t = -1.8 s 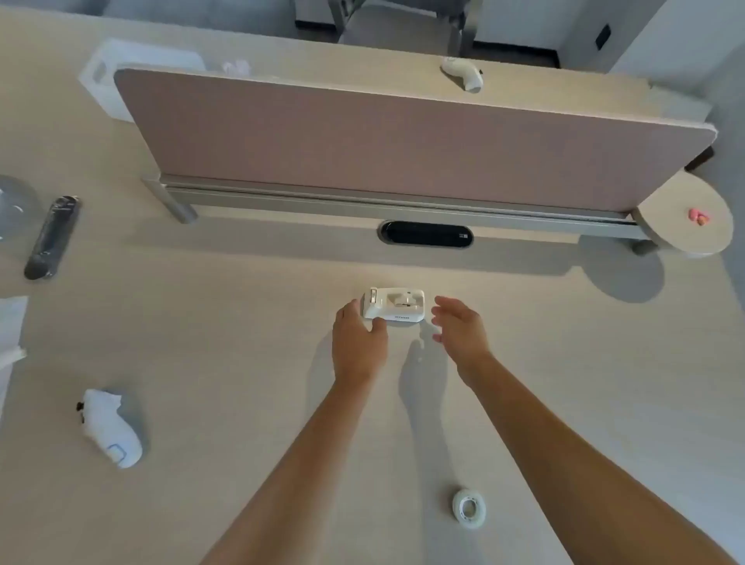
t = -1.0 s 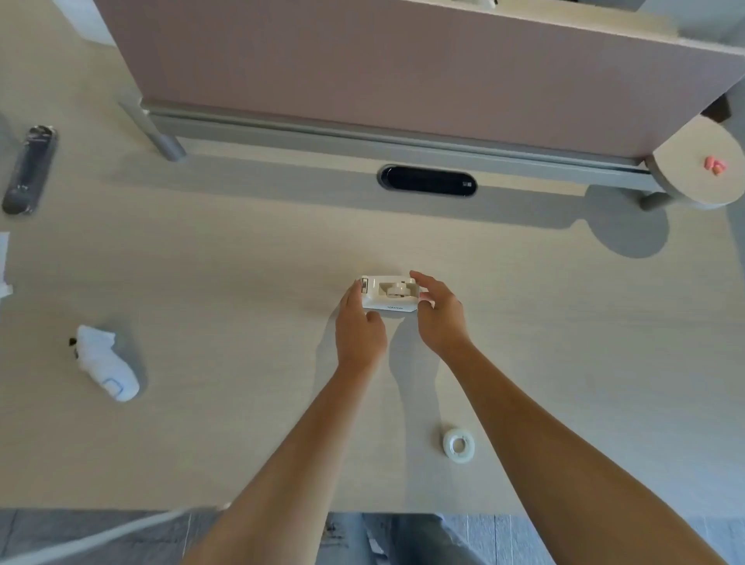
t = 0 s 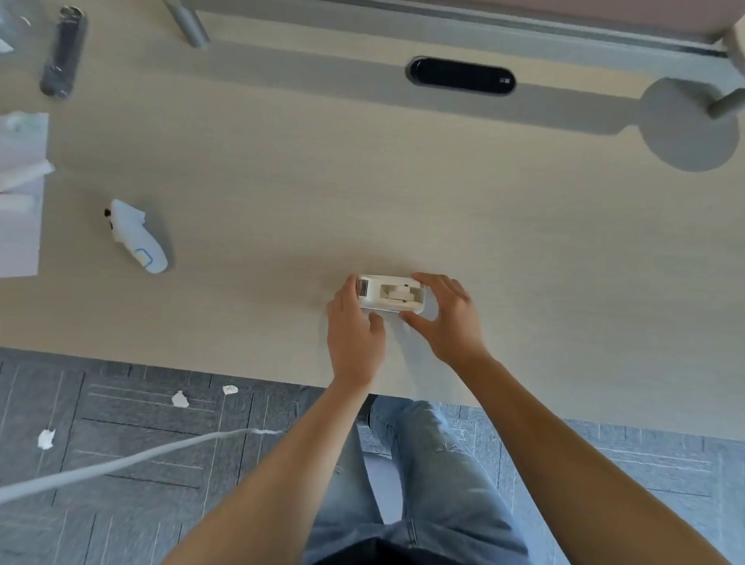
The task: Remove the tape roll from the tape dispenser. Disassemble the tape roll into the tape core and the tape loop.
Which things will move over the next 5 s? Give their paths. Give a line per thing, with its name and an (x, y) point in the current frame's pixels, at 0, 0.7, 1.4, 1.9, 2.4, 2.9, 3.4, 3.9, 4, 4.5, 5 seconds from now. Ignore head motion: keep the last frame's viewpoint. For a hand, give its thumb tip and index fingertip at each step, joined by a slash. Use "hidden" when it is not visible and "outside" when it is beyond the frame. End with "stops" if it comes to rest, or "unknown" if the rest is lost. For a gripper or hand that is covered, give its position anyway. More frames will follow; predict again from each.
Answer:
white VIVID tape dispenser: (390, 294) (391, 295) (393, 310) (392, 311) (385, 307) stops
small white square tape core: (399, 292) (400, 294) (400, 313) (411, 316) (423, 319) (443, 365) (450, 368) (451, 369) (452, 366) (453, 360) (454, 372)
thin, nearly empty tape loop: (399, 292) (400, 295) (398, 311) (395, 309) (423, 318) (444, 363) (450, 365) (452, 365) (452, 363) (454, 356) (455, 366)
left hand: (369, 315)/(354, 278) (380, 311)/(352, 280) (381, 321)/(360, 294) (378, 318)/(355, 289) (377, 336)/(353, 315) (425, 361)/(433, 356) (433, 368)/(439, 361) (438, 359)/(444, 353) (437, 358)/(445, 351) (441, 351)/(450, 354) (445, 361)/(452, 366)
right hand: (404, 315)/(417, 280) (403, 317)/(410, 285) (405, 315)/(406, 298) (401, 309)/(400, 307) (436, 314)/(430, 313) (460, 359)/(453, 352) (465, 364)/(460, 361) (467, 380)/(458, 366) (467, 377)/(458, 365) (467, 358)/(460, 360) (470, 379)/(460, 371)

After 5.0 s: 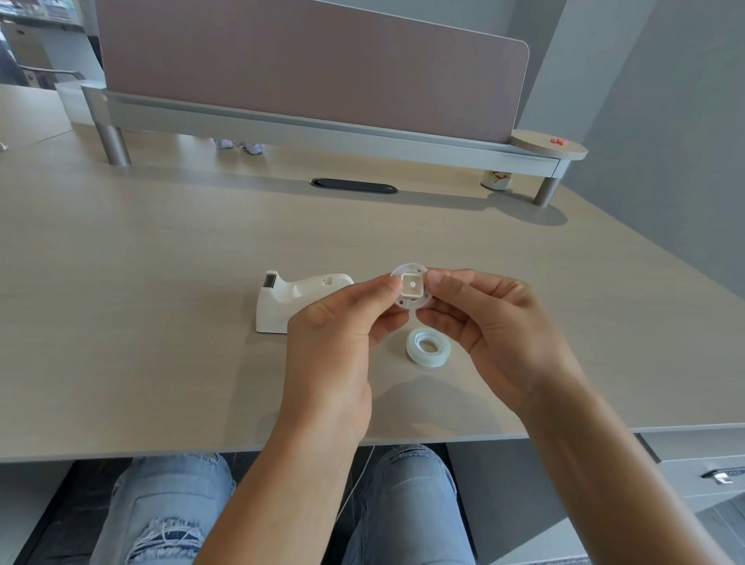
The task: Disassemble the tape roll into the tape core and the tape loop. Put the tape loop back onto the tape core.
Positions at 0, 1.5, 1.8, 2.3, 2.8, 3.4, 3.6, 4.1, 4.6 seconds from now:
small white square tape core: (412, 285) (425, 319) (454, 344) (522, 338) (517, 334) (511, 342) (516, 345) (464, 357) (450, 337)
thin, nearly empty tape loop: (411, 285) (415, 322) (441, 347) (456, 384) (488, 386) stops
thick translucent tape roll: (428, 346) (428, 346) (428, 346) (428, 346) (436, 348) (437, 411) (426, 390) (427, 356) (428, 336)
left hand: (396, 287)/(405, 281) (404, 312)/(408, 313) (434, 336)/(441, 343) (453, 368)/(462, 366) (446, 362)/(443, 339) (429, 429)/(439, 413) (434, 396)/(437, 392) (433, 358)/(440, 351) (392, 357)/(431, 329)
right hand: (437, 281)/(420, 283) (430, 326)/(431, 307) (465, 351)/(464, 335) (531, 342)/(529, 328) (530, 332)/(520, 322) (527, 340)/(515, 331) (532, 348)/(523, 331) (466, 377)/(467, 342) (459, 346)/(455, 311)

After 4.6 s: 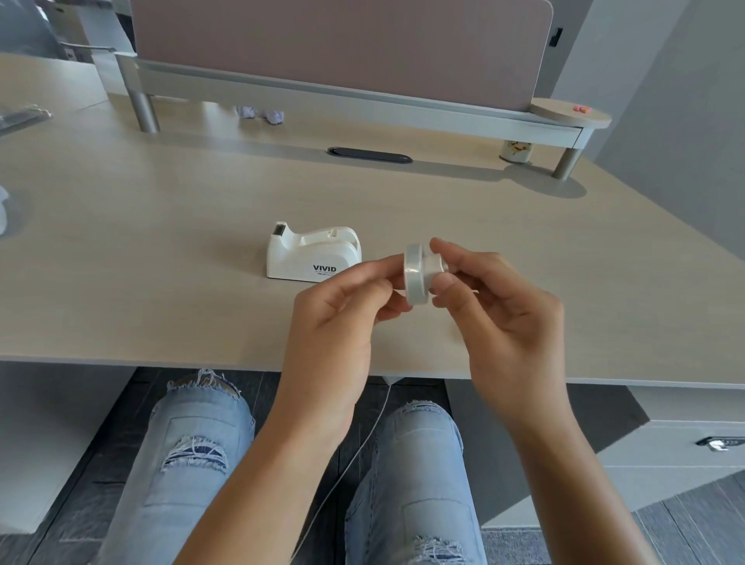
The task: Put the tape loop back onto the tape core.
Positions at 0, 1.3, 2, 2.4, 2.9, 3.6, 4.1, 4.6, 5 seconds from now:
small white square tape core: (433, 271) (419, 282) (411, 287) (414, 285) (406, 290) (399, 291) (394, 291) (382, 280) (386, 284)
thick translucent tape roll: (416, 274) (401, 278) (401, 284) (401, 283) (399, 284) (388, 285) (384, 284) (377, 278) (382, 280)
left hand: (379, 287)/(415, 262) (388, 283)/(391, 274) (390, 293)/(393, 289) (394, 292)/(393, 285) (388, 298)/(388, 285) (394, 298)/(386, 279) (372, 288)/(383, 274) (376, 290)/(375, 272) (373, 299)/(376, 289)
right hand: (441, 281)/(439, 248) (424, 296)/(429, 267) (424, 304)/(419, 278) (414, 302)/(416, 271) (422, 298)/(423, 285) (423, 290)/(408, 281) (418, 287)/(403, 278) (407, 284)/(402, 280) (397, 290)/(394, 287)

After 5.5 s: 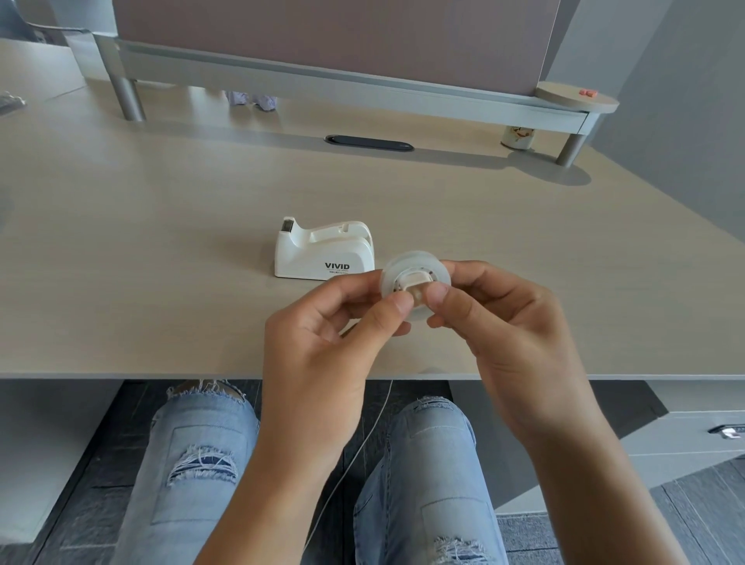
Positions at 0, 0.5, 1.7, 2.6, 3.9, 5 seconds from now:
small white square tape core: (417, 288) (415, 289) (411, 292) (409, 288) (370, 278) (352, 201)
thick translucent tape roll: (416, 283) (414, 287) (411, 291) (408, 286) (369, 270) (352, 196)
left hand: (401, 301)/(402, 279) (404, 297)/(401, 277) (402, 298)/(398, 280) (404, 296)/(400, 284) (351, 274)/(351, 245) (328, 196)/(327, 177)
right hand: (437, 296)/(422, 282) (439, 294)/(418, 287) (432, 291)/(414, 286) (428, 291)/(427, 282) (370, 285)/(371, 260) (357, 204)/(355, 195)

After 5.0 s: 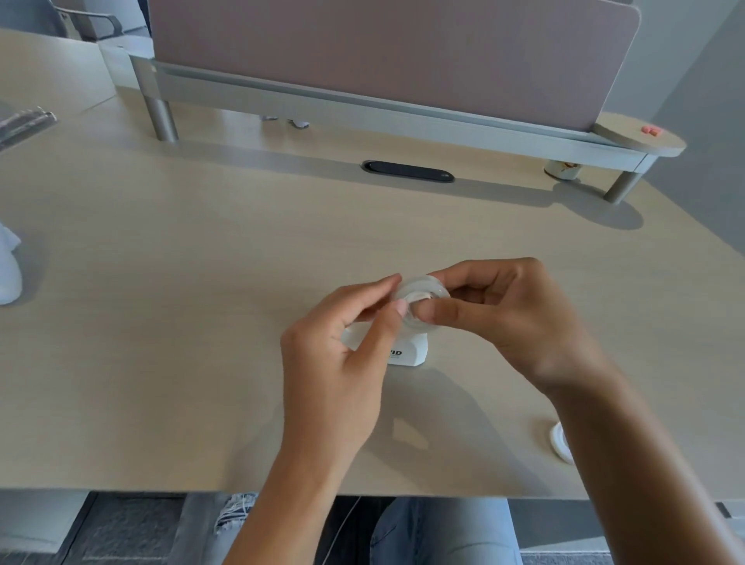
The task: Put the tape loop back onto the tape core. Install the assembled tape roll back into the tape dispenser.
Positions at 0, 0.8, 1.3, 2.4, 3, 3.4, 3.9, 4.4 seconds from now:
small white square tape core: (419, 305) (428, 297) (415, 317) (396, 321) (394, 322) (393, 322) hidden hidden
thick translucent tape roll: (420, 302) (428, 295) (414, 312) (393, 317) (395, 315) (389, 315) (397, 318) (405, 317)
left hand: (394, 302)/(393, 278) (372, 302)/(352, 269) (366, 335)/(337, 304) (369, 342)/(335, 295) (374, 352)/(338, 297) (374, 345)/(367, 314) (383, 317)/(390, 299) (396, 306)/(408, 306)
right hand: (426, 312)/(421, 295) (426, 301)/(427, 288) (413, 316)/(410, 302) (404, 309)/(394, 310) (382, 315)/(369, 293) (408, 319)/(406, 309) (402, 320)/(413, 313) (410, 318)/(410, 312)

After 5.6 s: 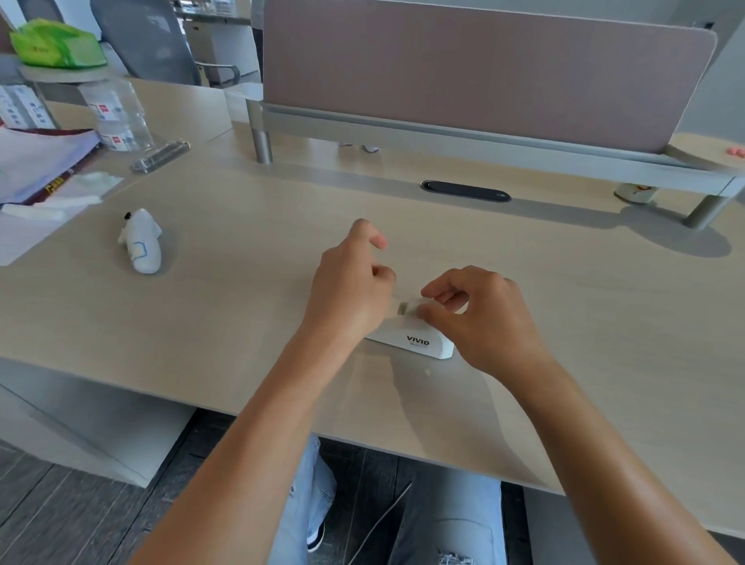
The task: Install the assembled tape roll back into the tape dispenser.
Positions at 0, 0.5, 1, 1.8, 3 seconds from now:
left hand: (373, 270)/(382, 247) (334, 279)/(342, 262) (326, 292)/(330, 280) (319, 296)/(322, 286) (340, 334)/(368, 303)
right hand: (424, 304)/(426, 294) (410, 304)/(416, 299) (416, 308)/(419, 300) (370, 292)/(386, 284) (370, 294)/(388, 286)

